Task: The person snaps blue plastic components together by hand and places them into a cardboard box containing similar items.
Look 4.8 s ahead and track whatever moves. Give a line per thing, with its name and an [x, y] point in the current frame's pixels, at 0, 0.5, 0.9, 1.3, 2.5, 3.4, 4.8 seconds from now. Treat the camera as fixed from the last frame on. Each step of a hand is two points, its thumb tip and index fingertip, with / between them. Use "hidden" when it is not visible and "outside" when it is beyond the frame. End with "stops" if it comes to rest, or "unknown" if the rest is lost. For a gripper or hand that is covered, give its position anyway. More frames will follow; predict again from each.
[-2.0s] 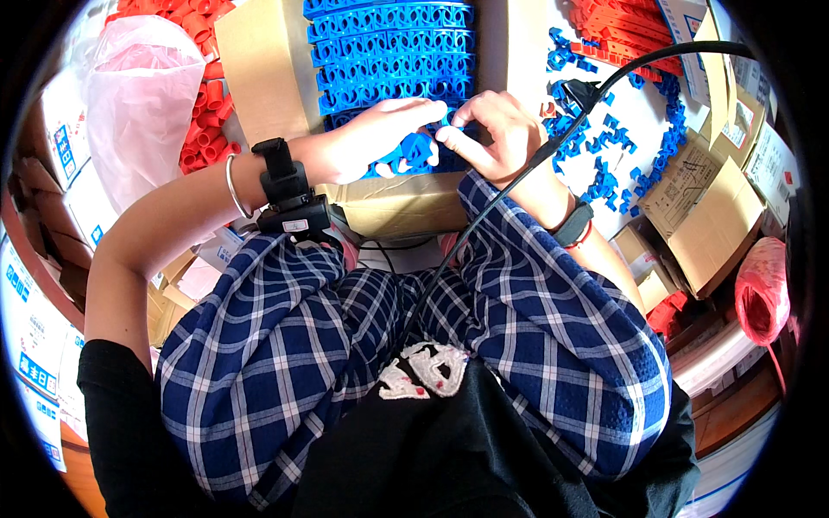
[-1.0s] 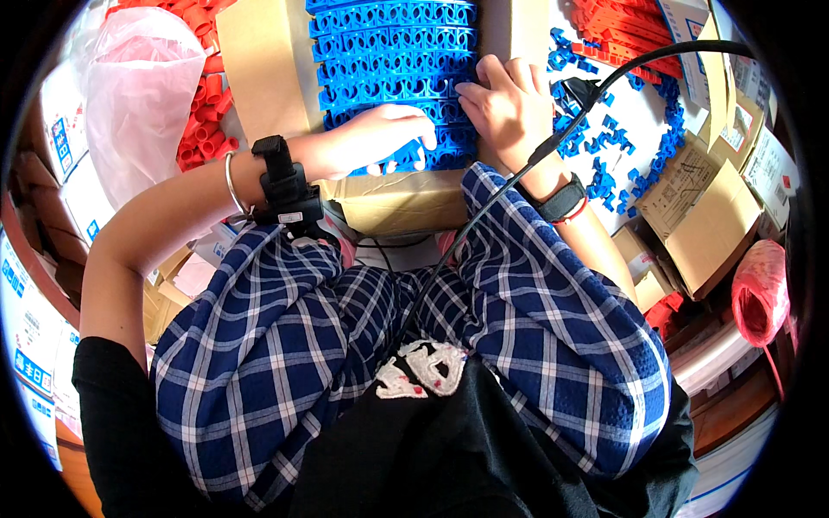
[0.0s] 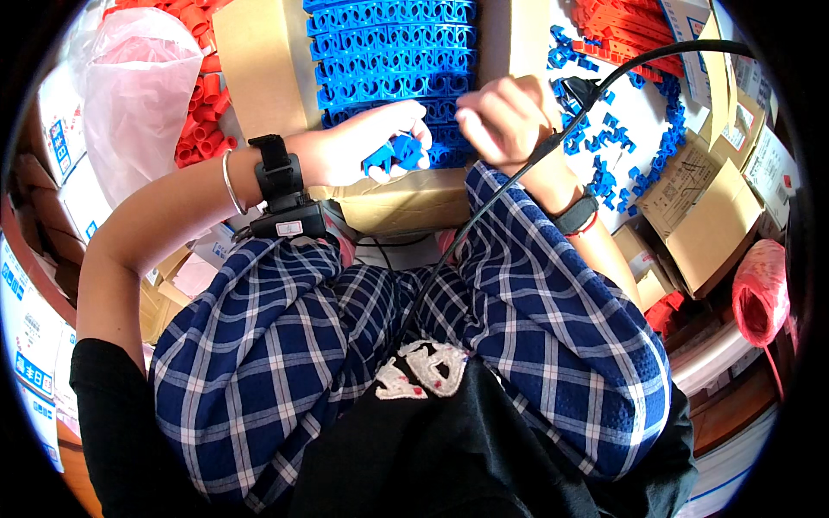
handful of blue plastic clips: [395, 155] [399, 175] [405, 150] [402, 148] [416, 159] [402, 139] [400, 127]
blue plastic clip: hidden [416, 169] [435, 135] [450, 121] [480, 102] [463, 101] [466, 88]
left hand: [425, 115]/[426, 148] [428, 130]/[429, 167] [441, 107]/[448, 141] [454, 101]/[451, 125] [480, 105]/[472, 140] [466, 107]/[466, 112] [461, 90]/[455, 111]
right hand: [462, 117]/[466, 106] [429, 181]/[437, 162] [437, 157]/[449, 128] [443, 139]/[455, 113] [460, 121]/[470, 91] [460, 122]/[465, 75] [454, 114]/[467, 69]

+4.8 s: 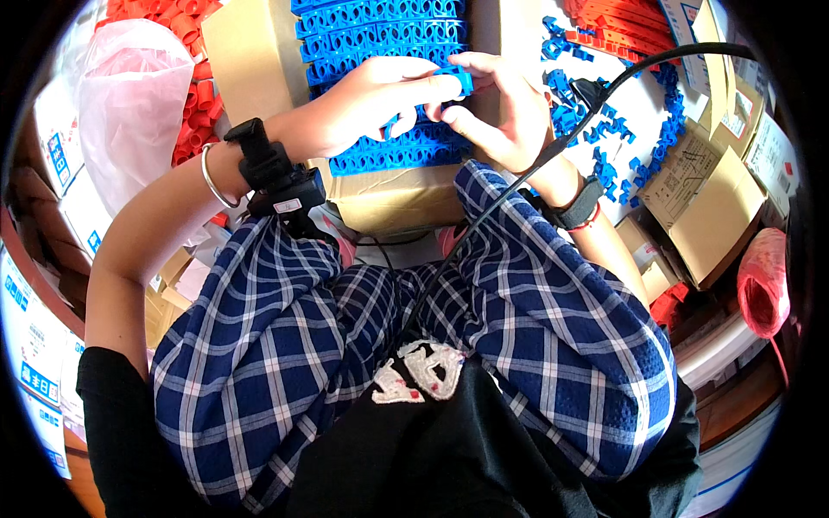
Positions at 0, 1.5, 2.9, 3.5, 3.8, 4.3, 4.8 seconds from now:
handful of blue plastic clips: [390, 126] [396, 90] [378, 131] [374, 111] [366, 107] [360, 106] [355, 102]
blue plastic clip: [455, 83] [451, 92] [459, 104] [500, 74] [494, 87] [487, 96] [492, 85]
blue plastic clip: hidden hidden [441, 90] [440, 72] [430, 64] [415, 67] [411, 59]
left hand: [449, 85]/[445, 106] [453, 105]/[442, 88] [435, 91]/[443, 107] [425, 70]/[431, 86] [412, 64]/[419, 78] [405, 63]/[408, 79] [401, 56]/[400, 77]
right hand: [444, 109]/[455, 63] [451, 113]/[464, 81] [436, 130]/[457, 96] [487, 88]/[485, 51] [491, 98]/[483, 68] [487, 109]/[472, 84] [495, 89]/[478, 63]

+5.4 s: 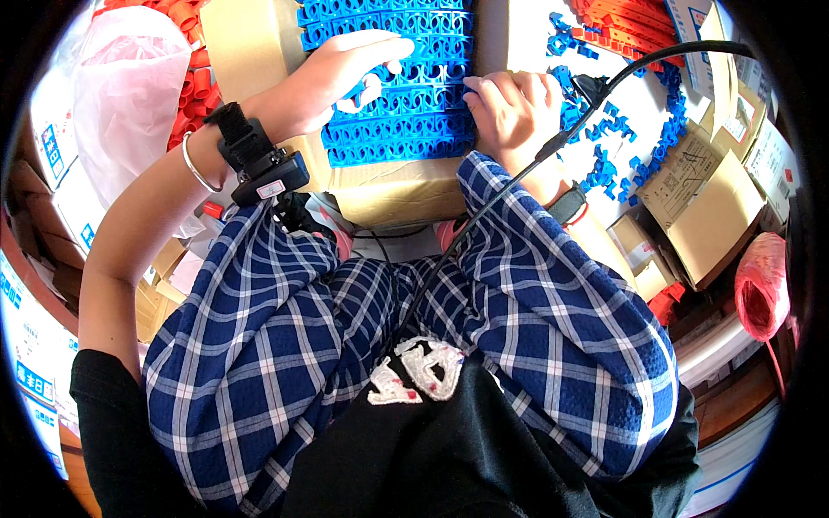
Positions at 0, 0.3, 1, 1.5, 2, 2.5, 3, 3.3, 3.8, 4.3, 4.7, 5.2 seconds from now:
handful of blue plastic clips: [358, 92] [359, 92] [358, 94] [359, 93] [355, 95] [356, 94] [365, 106] [373, 97] [387, 82] hidden hidden hidden
blue plastic clip: [416, 51] [418, 51] [417, 52] [417, 52] [415, 53] [414, 53] [434, 69] [440, 88] [432, 88] [478, 62] [473, 60] [471, 68]
left hand: [403, 45]/[403, 65] [404, 45]/[404, 64] [404, 48]/[407, 65] [405, 46]/[401, 69] [404, 46]/[396, 69] [402, 48]/[401, 66] [418, 67]/[422, 73] [428, 93]/[423, 96] [428, 102]/[421, 91] [418, 83]/[419, 72] [430, 71]/[443, 49] [429, 73]/[443, 56]
right hand: [472, 96]/[470, 82] [465, 95]/[471, 87] [467, 96]/[475, 88] [467, 92]/[474, 86] [475, 86]/[478, 84] [471, 89]/[473, 85] [447, 88]/[450, 62] [434, 106]/[429, 74] [437, 99]/[440, 79] [486, 63]/[487, 52] [475, 67]/[477, 55] [470, 70]/[472, 59]

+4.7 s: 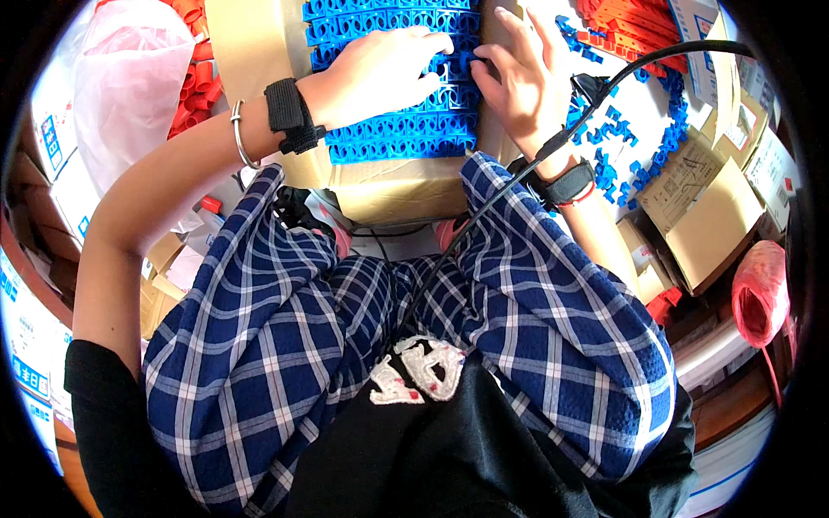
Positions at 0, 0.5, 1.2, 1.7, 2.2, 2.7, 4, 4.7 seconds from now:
blue plastic clip: hidden hidden hidden hidden hidden [446, 40] [465, 52] [464, 50]
left hand: [434, 71]/[447, 49] [432, 73]/[447, 56] [432, 71]/[446, 56] [422, 55]/[437, 52] [410, 47]/[441, 47] [442, 26]/[452, 7] [442, 66]/[446, 48] [440, 59]/[437, 51]
right hand: [479, 68]/[481, 55] [474, 70]/[476, 60] [484, 59]/[489, 55] [484, 59]/[489, 55] [479, 60]/[480, 46] [450, 52]/[457, 33] [481, 62]/[482, 55] [481, 65]/[481, 58]

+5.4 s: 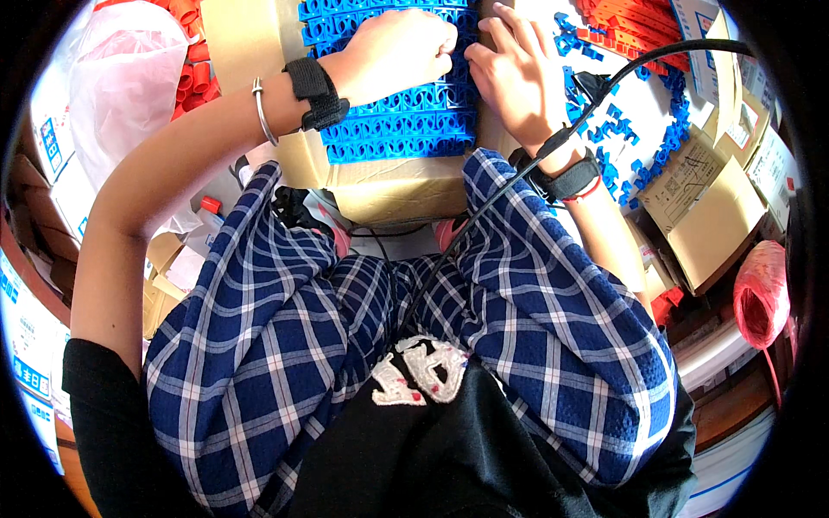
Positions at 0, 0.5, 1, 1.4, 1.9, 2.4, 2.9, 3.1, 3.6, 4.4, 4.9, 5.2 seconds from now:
handful of blue plastic clips: hidden hidden hidden [398, 54] [422, 62] [424, 46] [427, 30] [429, 24] hidden hidden hidden hidden
blue plastic clip: hidden hidden hidden hidden [435, 58] [435, 44] [439, 41] [465, 26] [430, 49] [422, 59] stops
left hand: [441, 58]/[435, 51] [440, 71]/[436, 49] [440, 67]/[441, 43] [439, 5]/[445, 28] [440, 29]/[469, 36] [423, 64]/[456, 27] [436, 52]/[467, 9] [427, 47]/outside [389, 41]/[393, 23] [395, 65]/[398, 43] [399, 64]/[397, 54] [401, 64]/[401, 51]
right hand: [481, 63]/[478, 58] [475, 67]/[474, 53] [470, 64]/[469, 51] [457, 55]/[462, 32] [432, 74]/[440, 47] [441, 58]/[445, 35] [445, 56]/[449, 31] [458, 41]/[465, 22] [436, 54]/[430, 38] [426, 64]/[431, 59] [428, 66]/[436, 61] [443, 58]/[447, 52]

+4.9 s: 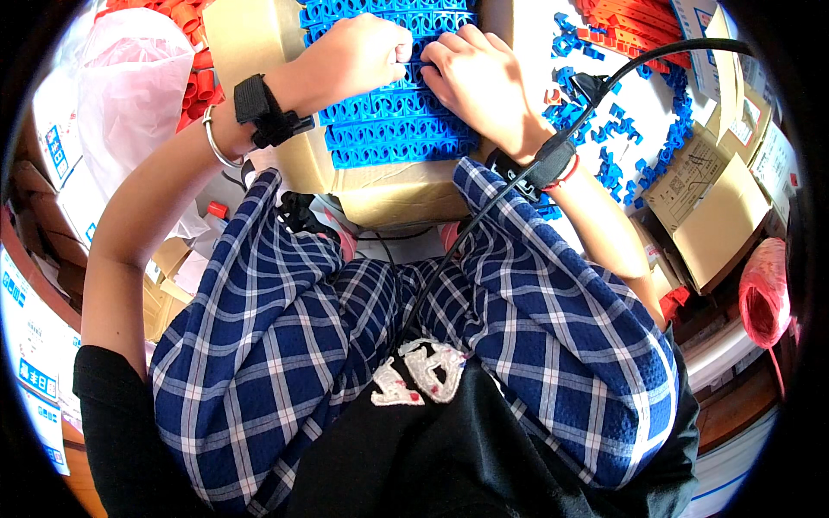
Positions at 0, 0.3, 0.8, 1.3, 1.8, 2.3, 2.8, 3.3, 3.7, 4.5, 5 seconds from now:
left hand: [401, 69]/[399, 59] [403, 68]/[403, 55] [440, 61]/[445, 45] [445, 59]/[440, 49] [452, 54]/[440, 49] [448, 67]/[445, 54] [440, 72]/[444, 50] [447, 76]/[456, 48] [446, 75]/[447, 54] [447, 72]/[453, 52] [440, 69]/[442, 52]
right hand: [429, 69]/[437, 64] [444, 62]/[448, 56] [484, 64]/[481, 50] [488, 67]/[490, 62] [491, 66]/[491, 62] [489, 65]/[488, 60] [485, 66]/[485, 61] [482, 65]/[485, 55] [483, 66]/[485, 58] [477, 63]/[470, 47] [576, 82]/[623, 73]

